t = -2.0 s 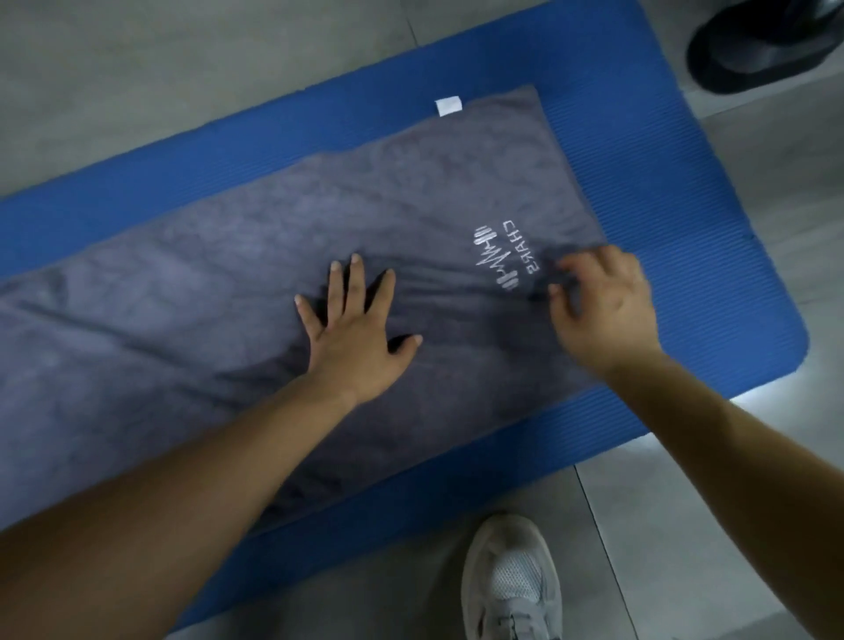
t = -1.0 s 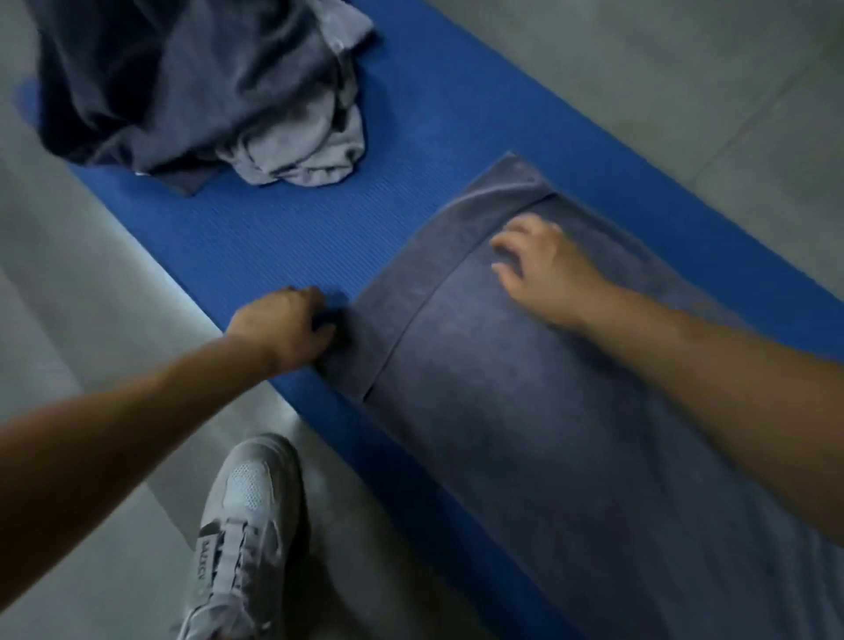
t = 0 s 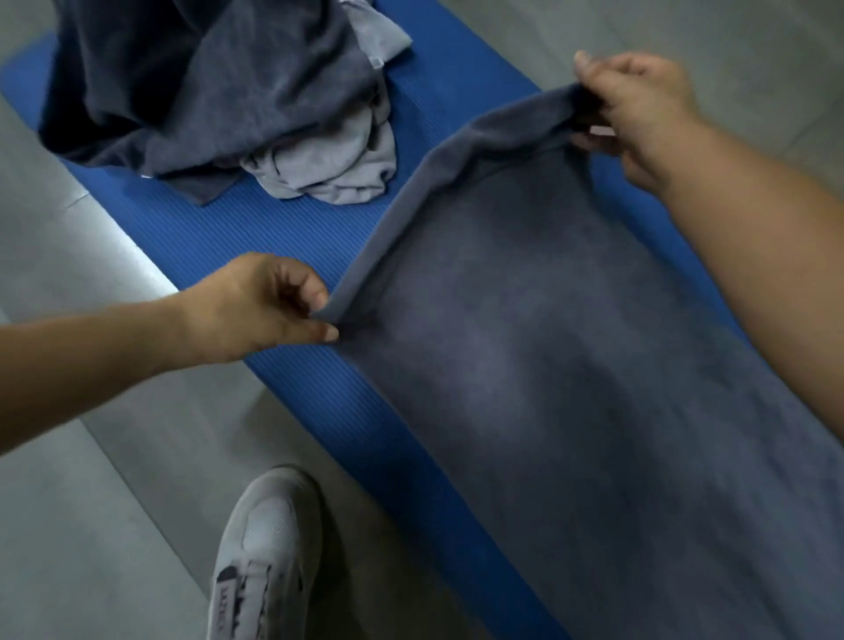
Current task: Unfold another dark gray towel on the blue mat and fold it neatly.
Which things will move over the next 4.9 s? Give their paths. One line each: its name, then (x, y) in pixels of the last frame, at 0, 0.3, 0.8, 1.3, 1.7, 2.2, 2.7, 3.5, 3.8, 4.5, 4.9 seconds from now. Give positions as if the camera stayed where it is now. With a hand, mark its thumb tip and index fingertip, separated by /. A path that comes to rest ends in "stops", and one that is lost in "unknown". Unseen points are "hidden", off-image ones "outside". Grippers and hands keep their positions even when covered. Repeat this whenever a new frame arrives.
dark gray towel with white logo: (620, 449) (753, 530) (810, 602) (767, 594) (801, 631) (770, 616) (759, 577) (711, 534) (719, 545) (717, 542) (698, 553)
left hand: (349, 340)/(324, 318) (616, 588)/(611, 570) outside outside (679, 612)/(667, 612) (543, 564)/(527, 572) (515, 565)/(517, 565) outside outside (607, 601)/(584, 565) (579, 589)/(556, 571)
right hand: (570, 60)/(590, 83) (798, 262)/(825, 255) outside outside outside (752, 368)/(764, 352) (740, 311)/(761, 327) (801, 334)/(820, 338) outside (795, 485)/(777, 466) (732, 411)/(715, 374)

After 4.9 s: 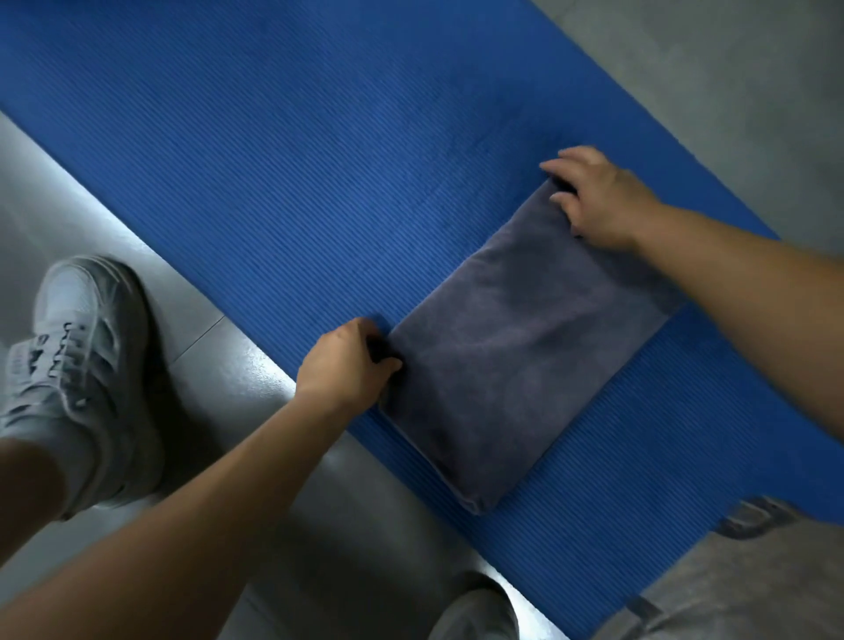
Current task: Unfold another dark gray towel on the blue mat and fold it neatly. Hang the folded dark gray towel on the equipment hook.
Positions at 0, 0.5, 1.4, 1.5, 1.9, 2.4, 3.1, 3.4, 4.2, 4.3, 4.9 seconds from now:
dark gray towel with white logo: (521, 337) (473, 262) (482, 248) (482, 248) (482, 246) (482, 246) (489, 255) (509, 247) hidden hidden hidden
left hand: (396, 359)/(377, 346) (332, 289)/(322, 299) (429, 373)/(415, 363) (429, 355)/(415, 354) (456, 331)/(411, 277) (448, 356)/(401, 303) (468, 230)/(454, 214) (537, 223)/(514, 228) unknown
right hand: (554, 196)/(546, 165) (510, 106)/(525, 104) (566, 195)/(587, 168) (568, 190)/(587, 165) (475, 234)/(476, 187) (516, 189)/(526, 143) (508, 268)/(512, 246) (534, 277)/(534, 253) unknown

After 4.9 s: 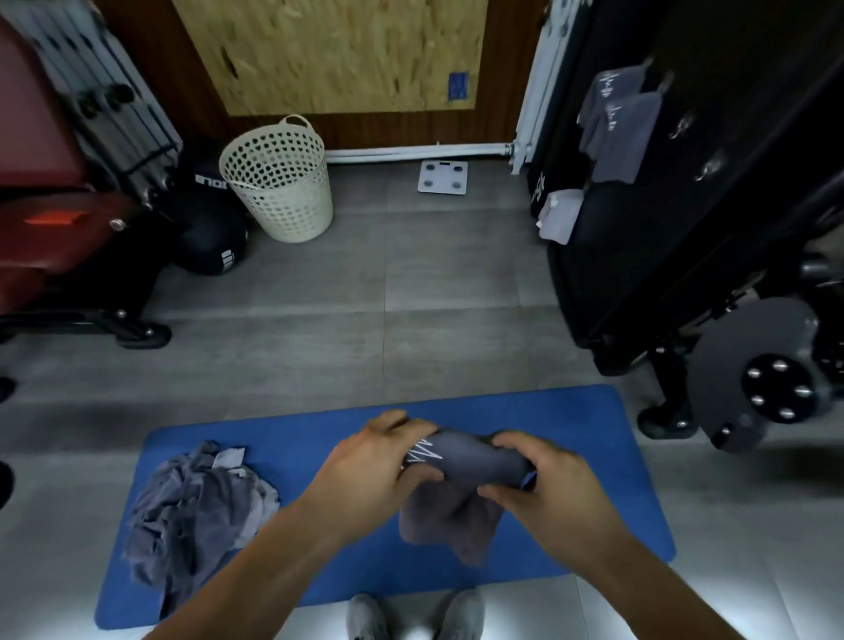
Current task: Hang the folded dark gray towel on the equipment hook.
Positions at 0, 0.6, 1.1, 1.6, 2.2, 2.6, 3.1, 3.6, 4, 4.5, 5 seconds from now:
dark gray towel with white logo: (462, 482) (538, 283) (571, 153) (616, 142) (633, 150) (650, 159) (650, 167) (654, 163) (652, 170) (648, 179) (645, 179)
left hand: (441, 463)/(442, 432) (467, 212)/(460, 210) (553, 103)/(558, 105) (629, 116)/(658, 119) (653, 121)/(657, 125) (670, 123)/(667, 127) (666, 127)/(665, 121) (664, 125)/(670, 131) (664, 125)/(668, 137) (660, 134)/(660, 143) (652, 147)/(661, 157)
right hand: (483, 484)/(484, 453) (559, 269)/(561, 245) (589, 146)/(592, 118) (646, 122)/(646, 93) (660, 126)/(663, 116) (678, 131)/(682, 124) (665, 136)/(674, 143) (664, 137)/(675, 131) (664, 142)/(674, 140) (663, 150)/(666, 155) (591, 223)/(601, 233)

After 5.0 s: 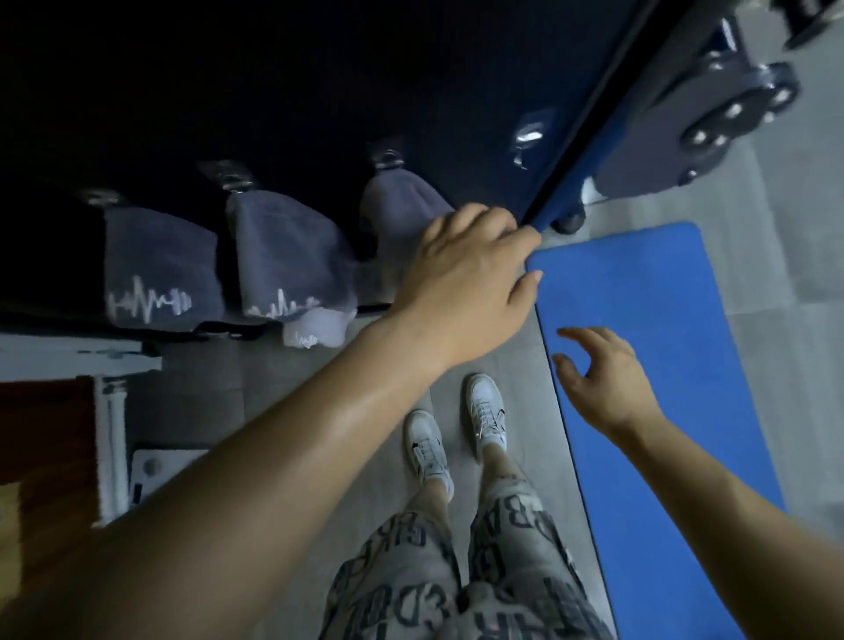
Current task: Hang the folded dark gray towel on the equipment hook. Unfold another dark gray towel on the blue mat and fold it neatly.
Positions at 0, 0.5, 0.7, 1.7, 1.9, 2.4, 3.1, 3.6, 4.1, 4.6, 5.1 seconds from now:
dark gray towel with white logo: hidden outside outside outside outside outside outside outside (819, 576) (665, 388) (659, 384)
left hand: (534, 267)/(528, 241) outside outside outside outside outside outside outside outside (772, 448)/(776, 452) (740, 470)/(726, 471)
right hand: (559, 358)/(560, 334) (841, 588)/outside outside outside outside outside outside outside outside (750, 411)/(738, 408) (713, 475)/(705, 477)

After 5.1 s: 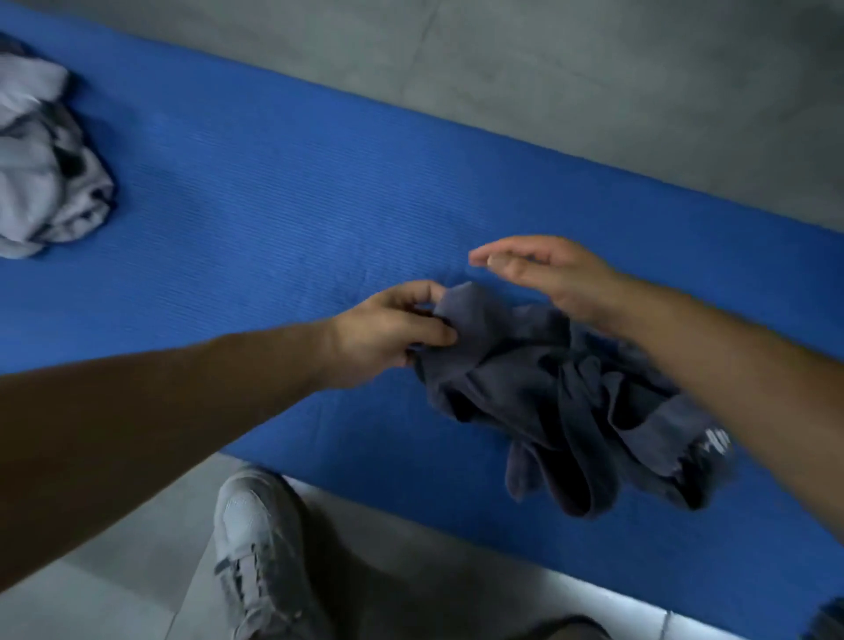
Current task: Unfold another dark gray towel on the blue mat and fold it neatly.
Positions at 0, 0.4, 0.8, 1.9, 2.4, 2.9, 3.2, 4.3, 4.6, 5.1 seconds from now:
dark gray towel with white logo: (567, 396) (491, 410) (482, 407) (451, 391) (435, 391) (401, 372) (362, 318) (316, 287) (324, 289) (366, 289)
left hand: (453, 339)/(459, 314) (305, 302)/(301, 296) (256, 361)/(252, 363) (212, 351)/(218, 356) (231, 365)/(230, 380) (174, 361)/(182, 365) (107, 340)/(122, 347) (346, 325)/(369, 301) (376, 325)/(381, 318) (378, 224)/(378, 219)
right hand: (483, 264)/(467, 266) (440, 327)/(480, 328) (407, 280)/(419, 288) (437, 197)/(438, 190) (380, 229)/(386, 231) (365, 156)/(354, 170) (316, 107)/(325, 109) (378, 328)/(398, 321) (379, 351)/(392, 336) (477, 323)/(517, 331)

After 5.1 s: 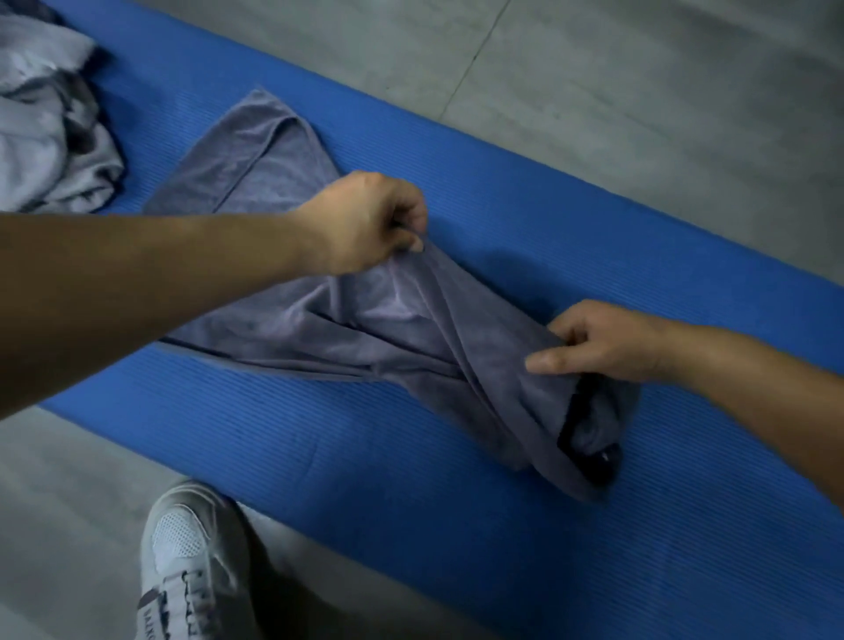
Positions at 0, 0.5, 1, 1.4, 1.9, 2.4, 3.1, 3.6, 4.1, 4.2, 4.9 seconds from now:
dark gray towel with white logo: (389, 310) (466, 318) (537, 341) (597, 365) (534, 339) (502, 335) (562, 358) (559, 370) (511, 357) (511, 357) (454, 335)
left hand: (411, 239)/(412, 234) (652, 311)/(651, 301) (713, 324)/(716, 289) outside (812, 338)/(777, 290) (647, 462)/(620, 412) (674, 444)/(616, 389) (678, 502)/(659, 426) (617, 441)/(608, 373) (560, 403)/(545, 343) (158, 326)/(133, 313)
right hand: (523, 365)/(563, 378) (722, 384)/(756, 398) outside outside outside (776, 491)/(784, 500) outside outside (743, 517)/(754, 524) (659, 480)/(664, 472) (284, 235)/(292, 216)

